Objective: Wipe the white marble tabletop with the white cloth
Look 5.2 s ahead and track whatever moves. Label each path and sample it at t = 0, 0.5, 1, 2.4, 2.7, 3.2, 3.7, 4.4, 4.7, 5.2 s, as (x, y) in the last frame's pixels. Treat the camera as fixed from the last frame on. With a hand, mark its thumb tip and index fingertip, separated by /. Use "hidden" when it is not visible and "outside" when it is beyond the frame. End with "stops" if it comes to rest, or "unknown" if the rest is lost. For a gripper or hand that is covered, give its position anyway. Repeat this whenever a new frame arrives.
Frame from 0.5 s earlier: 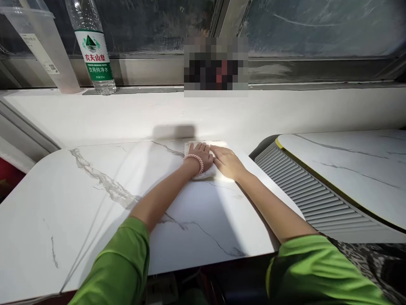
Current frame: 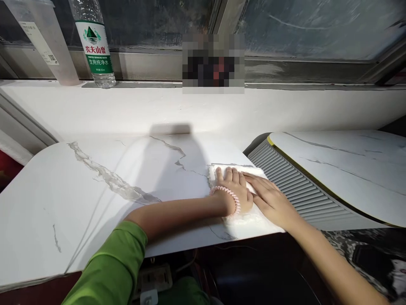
white cloth: (244, 202) (195, 152) (161, 179) (137, 172) (143, 172) stops
left hand: (249, 190)/(240, 173) (199, 143)/(197, 137) (161, 171)/(164, 159) (130, 167)/(133, 158) (135, 165)/(139, 159) stops
right hand: (251, 192)/(238, 176) (201, 145)/(195, 140) (164, 173)/(161, 161) (160, 302)/(141, 270) outside outside outside outside outside outside

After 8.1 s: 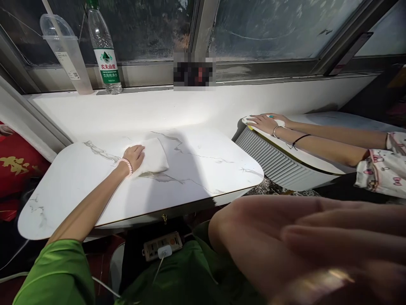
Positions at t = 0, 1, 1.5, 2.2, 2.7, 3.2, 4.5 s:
white cloth: (150, 158) (150, 158) (149, 160) (225, 173) (201, 139) (199, 163) (178, 161)
left hand: (143, 153)/(145, 149) (142, 154)/(145, 149) (142, 154)/(145, 148) (228, 166)/(220, 154) (206, 133)/(202, 128) (205, 158)/(200, 149) (180, 155)/(179, 146)

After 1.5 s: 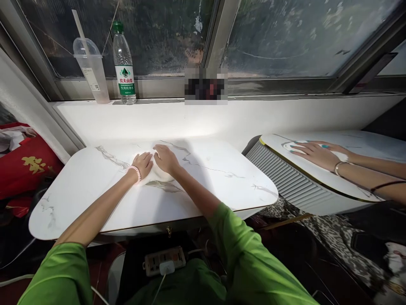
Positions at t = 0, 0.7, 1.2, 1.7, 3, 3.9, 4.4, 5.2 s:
white cloth: (157, 168) (236, 188) (210, 151) (208, 176) (186, 171) (162, 151) (156, 186) (144, 156)
left hand: (151, 161)/(154, 156) (240, 181)/(231, 167) (216, 145)/(213, 140) (214, 171)/(210, 160) (189, 165)/(188, 156) (162, 145)/(163, 140) (157, 181)/(158, 169) (143, 148)/(145, 145)
right hand: (156, 153)/(152, 151) (239, 175)/(228, 167) (217, 143)/(212, 139) (213, 167)/(209, 159) (190, 161)/(185, 154) (165, 143)/(162, 140) (158, 177)/(156, 166) (147, 148)/(144, 144)

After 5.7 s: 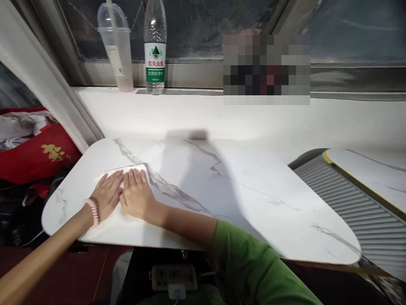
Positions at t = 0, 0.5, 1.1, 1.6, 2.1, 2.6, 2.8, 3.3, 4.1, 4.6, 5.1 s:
white cloth: (121, 200) (85, 185) (119, 159) (138, 207) (152, 154) (171, 205) (186, 215) (190, 157) (277, 215) (239, 158) (244, 192)
left hand: (118, 188)/(126, 175) (87, 176)/(93, 165) (119, 154)/(122, 147) (140, 195)/(143, 181) (152, 145)/(155, 141) (177, 192)/(176, 177) (191, 205)/(192, 187) (191, 148)/(191, 143) (286, 202)/(278, 183) (250, 150)/(245, 145) (255, 187)/(251, 174)
right hand: (119, 193)/(125, 173) (85, 174)/(91, 163) (120, 153)/(122, 147) (143, 196)/(139, 180) (155, 146)/(153, 141) (180, 193)/(173, 178) (195, 205)/(185, 186) (196, 149)/(189, 143) (289, 202)/(274, 186) (252, 151)/(246, 143) (257, 191)/(251, 175)

